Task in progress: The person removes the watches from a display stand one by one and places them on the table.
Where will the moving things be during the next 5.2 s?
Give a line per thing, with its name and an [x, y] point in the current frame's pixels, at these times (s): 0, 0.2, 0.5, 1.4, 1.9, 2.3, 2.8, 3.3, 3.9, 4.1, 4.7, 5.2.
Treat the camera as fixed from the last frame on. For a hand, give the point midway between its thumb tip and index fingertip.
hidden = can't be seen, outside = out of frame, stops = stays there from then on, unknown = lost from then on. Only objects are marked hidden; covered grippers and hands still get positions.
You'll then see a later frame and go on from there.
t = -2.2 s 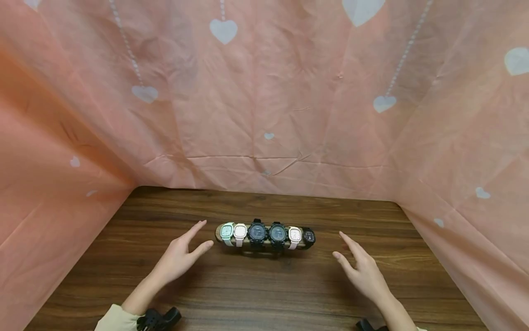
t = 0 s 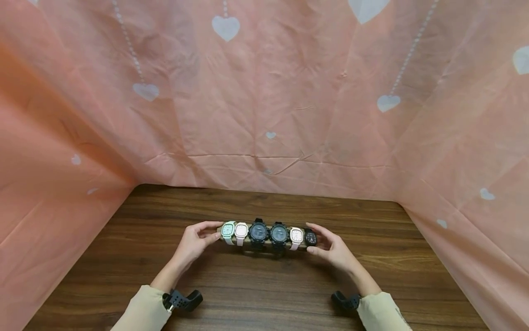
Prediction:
small black square watch: [311, 237] [311, 237] [311, 237] [314, 238] [317, 239] [320, 241] [322, 246] [319, 254] [309, 263] [305, 266] [297, 272] [293, 275]
right hand: [312, 236] [309, 238] [308, 239] [313, 239] [317, 240] [318, 241] [321, 246] [319, 253] [310, 263] [307, 266] [297, 273] [291, 276]

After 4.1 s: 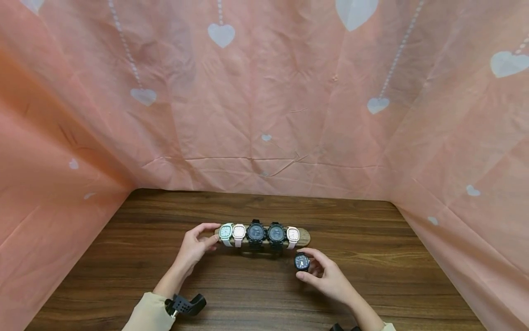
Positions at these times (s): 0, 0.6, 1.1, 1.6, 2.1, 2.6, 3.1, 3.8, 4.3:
small black square watch: [303, 264] [295, 269] [291, 273] [287, 276] [286, 281] [288, 282] stops
right hand: [304, 263] [295, 270] [289, 274] [286, 277] [285, 281] [292, 272] [304, 258] [307, 234] [296, 236]

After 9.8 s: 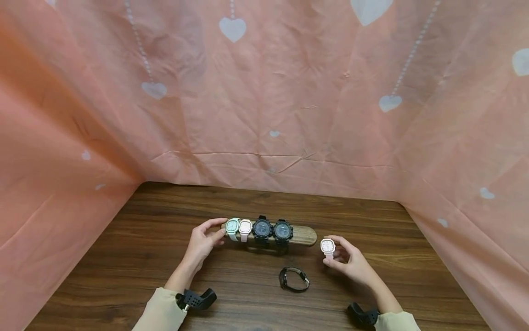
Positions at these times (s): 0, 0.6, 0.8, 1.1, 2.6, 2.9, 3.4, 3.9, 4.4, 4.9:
pink square watch: [328, 247] [332, 257] [331, 262] [329, 268] [324, 283] stops
right hand: [330, 250] [334, 260] [334, 262] [332, 269] [323, 286] [323, 275] [321, 259] [318, 250] [311, 241] [301, 235]

